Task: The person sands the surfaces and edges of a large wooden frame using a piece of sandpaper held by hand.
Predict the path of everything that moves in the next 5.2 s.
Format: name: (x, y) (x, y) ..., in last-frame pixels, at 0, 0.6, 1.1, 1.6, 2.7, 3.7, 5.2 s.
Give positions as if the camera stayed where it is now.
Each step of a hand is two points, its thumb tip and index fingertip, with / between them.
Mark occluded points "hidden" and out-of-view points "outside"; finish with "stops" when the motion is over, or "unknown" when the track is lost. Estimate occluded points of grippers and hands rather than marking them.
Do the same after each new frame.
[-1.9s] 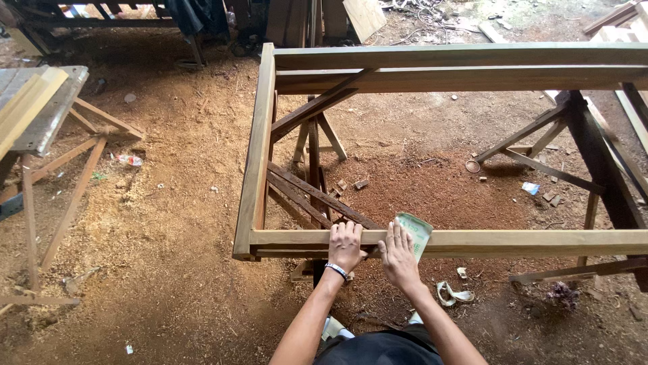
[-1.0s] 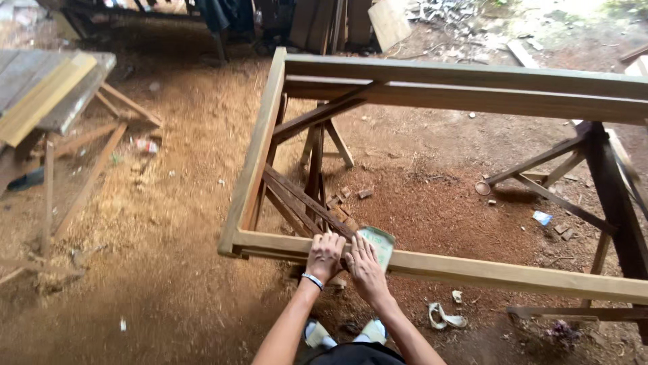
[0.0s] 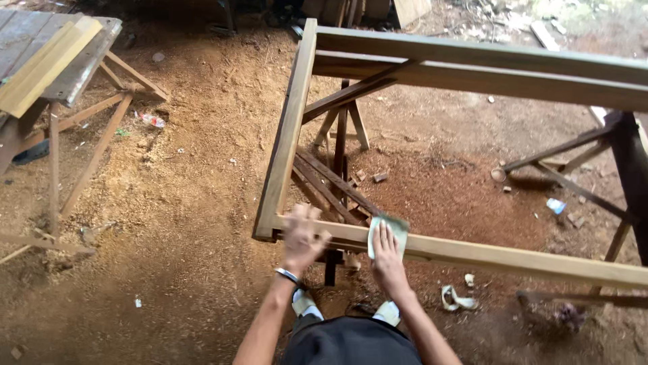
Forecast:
folded green-backed sandpaper: (389, 235) (341, 232) (338, 227) (333, 225) (289, 205) (294, 207) (307, 205)
left hand: (326, 232)/(319, 211) (267, 205)/(261, 196) (270, 205)/(266, 196) (271, 208)/(268, 199) (173, 300)/(167, 306) (232, 183)/(236, 184) (307, 148)/(319, 145)
right hand: (378, 251)/(377, 224) (331, 249)/(333, 216) (335, 246)/(326, 217) (328, 247)/(319, 221) (262, 213)/(280, 197) (267, 206)/(287, 192) (295, 180)/(317, 192)

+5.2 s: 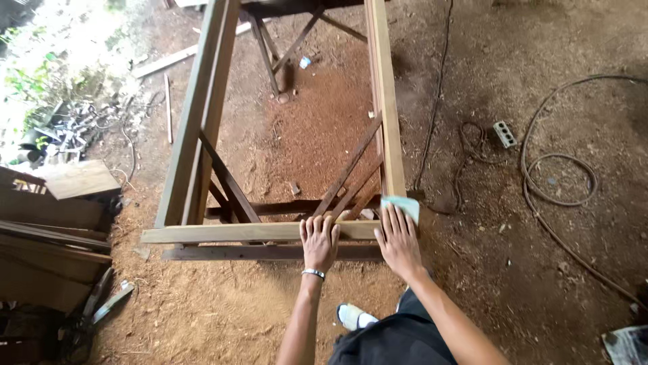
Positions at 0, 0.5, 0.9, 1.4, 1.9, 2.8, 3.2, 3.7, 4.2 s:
folded green-backed sandpaper: (400, 211) (405, 208) (405, 204) (397, 209) (391, 223) (371, 234) (409, 231) (417, 222) (422, 211)
left hand: (337, 226)/(329, 216) (341, 226)/(334, 219) (341, 225)/(334, 220) (327, 231)/(322, 220) (283, 247)/(276, 231) (310, 260)/(294, 230) (310, 256)/(296, 225) (310, 253)/(295, 224) (311, 252)/(290, 222)
right hand: (375, 230)/(383, 205) (382, 222)/(387, 197) (384, 222)/(388, 197) (370, 222)/(382, 201) (361, 233)/(380, 219) (341, 245)/(354, 222) (379, 241)/(392, 218) (390, 232)/(400, 209) (390, 235)/(403, 212)

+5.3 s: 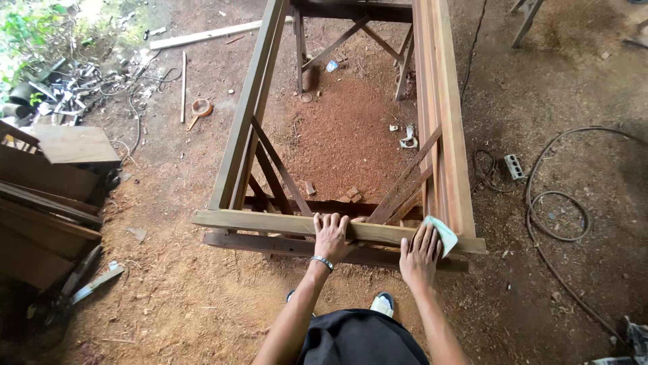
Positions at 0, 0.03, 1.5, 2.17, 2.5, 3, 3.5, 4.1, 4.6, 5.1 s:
folded green-backed sandpaper: (440, 235) (439, 234) (382, 213) (366, 194) (364, 195) (358, 202) (347, 207) (335, 192) (313, 198) (304, 187)
left hand: (360, 245)/(345, 216) (360, 245)/(345, 216) (322, 229)/(306, 201) (308, 224)/(303, 199) (302, 223)/(305, 201) (314, 226)/(308, 197) (262, 184)/(252, 168) (268, 183)/(261, 168) (271, 180)/(262, 166) (271, 185)/(261, 171)
right hand: (408, 230)/(429, 213) (407, 230)/(428, 214) (351, 210)/(367, 192) (341, 212)/(352, 192) (339, 212)/(351, 195) (327, 205)/(343, 189) (317, 204)/(339, 190) (302, 201)/(320, 185) (283, 206)/(295, 185) (278, 208)/(289, 186)

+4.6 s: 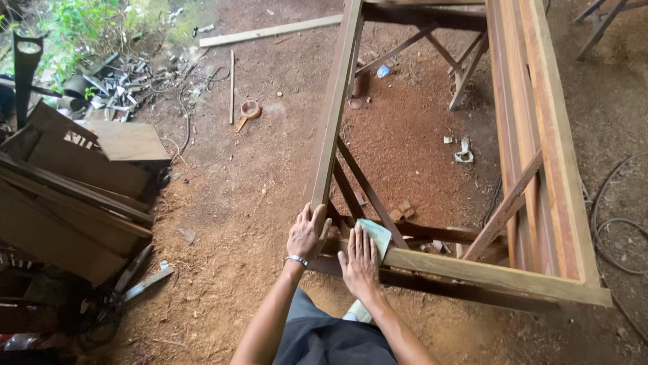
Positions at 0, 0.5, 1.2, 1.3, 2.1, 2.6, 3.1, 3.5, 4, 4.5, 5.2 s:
folded green-backed sandpaper: (374, 238) (362, 225) (356, 237) (356, 228) (347, 230) (351, 244) (359, 232) (370, 233) (376, 236) (381, 244) (389, 239)
left hand: (331, 219)/(320, 202) (330, 223)/(318, 207) (324, 252)/(319, 242) (324, 252)/(319, 242) (331, 252)/(333, 247) (324, 257)/(329, 239) (330, 262)/(325, 243) (330, 261)/(319, 246) (325, 262)/(317, 246) (326, 259)/(318, 244) (321, 256)/(312, 240)
right hand: (341, 246)/(354, 223) (335, 246)/(347, 223) (321, 248)/(335, 225) (321, 246)/(337, 225) (317, 247)/(328, 225) (319, 251)/(330, 227) (326, 244)/(341, 224) (337, 246)/(352, 226) (345, 242)/(361, 224) (352, 244)/(367, 225) (366, 246)/(376, 226)

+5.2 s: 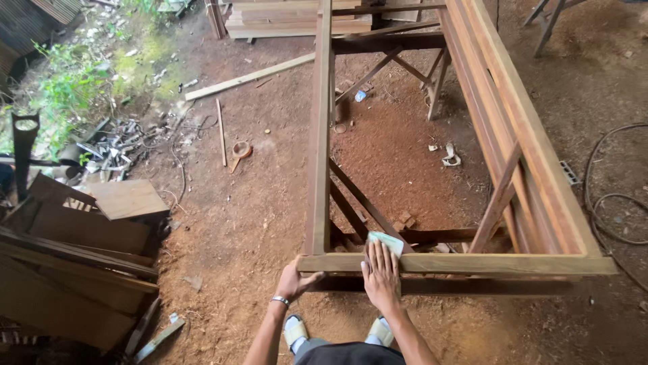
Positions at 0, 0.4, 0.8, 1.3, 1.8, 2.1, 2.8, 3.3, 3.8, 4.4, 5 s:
folded green-backed sandpaper: (385, 246) (384, 246) (387, 247) (348, 241) (324, 239) (323, 241) (425, 270) (436, 257) (424, 256) (417, 257) (418, 256)
left hand: (321, 272)/(311, 257) (306, 251)/(302, 249) (303, 250)/(303, 249) (293, 248)/(311, 249) (294, 246)/(314, 247) (292, 243)/(313, 247) (302, 252)/(313, 250) (298, 248)/(317, 256) (334, 253)/(332, 246) (394, 287)/(389, 270) (396, 286)/(390, 278)
right hand: (363, 256)/(371, 236) (364, 259)/(372, 236) (367, 256)/(373, 233) (331, 264)/(336, 240) (313, 262)/(309, 242) (308, 269)/(311, 246) (420, 281)/(430, 261) (466, 261)/(452, 252) (454, 262)/(432, 236) (448, 264)/(421, 243) (453, 266)/(421, 246)

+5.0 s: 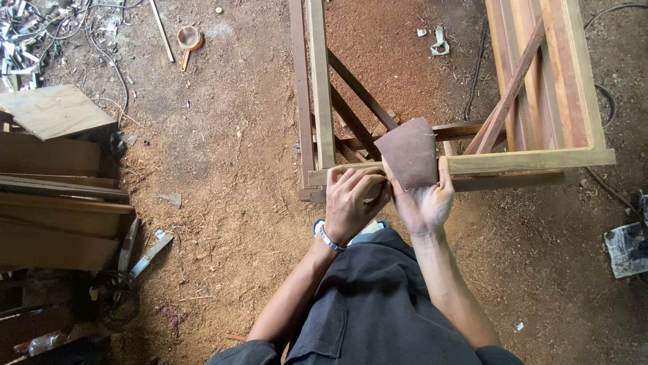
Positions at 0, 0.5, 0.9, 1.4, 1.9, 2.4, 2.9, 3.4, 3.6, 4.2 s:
folded green-backed sandpaper: (409, 153) (411, 155) (411, 156) (426, 163) (500, 148) (500, 139) (490, 138) (475, 130) (471, 130) (418, 136)
left hand: (390, 188)/(384, 180) (392, 191)/(384, 184) (391, 192)/(384, 185) (259, 182)/(259, 196) (308, 177)/(302, 174) (351, 166)/(335, 150) (358, 167)/(337, 143) (364, 166)/(339, 140) (370, 165)/(343, 137) (373, 175)/(347, 142)
right hand: (446, 160)/(412, 141) (448, 161)/(416, 143) (448, 158)/(419, 137) (458, 165)/(440, 141) (530, 150)/(510, 129) (471, 153)/(481, 134) (465, 143)/(469, 123) (449, 144)/(457, 124) (448, 141)/(454, 122) (398, 154)/(402, 130)

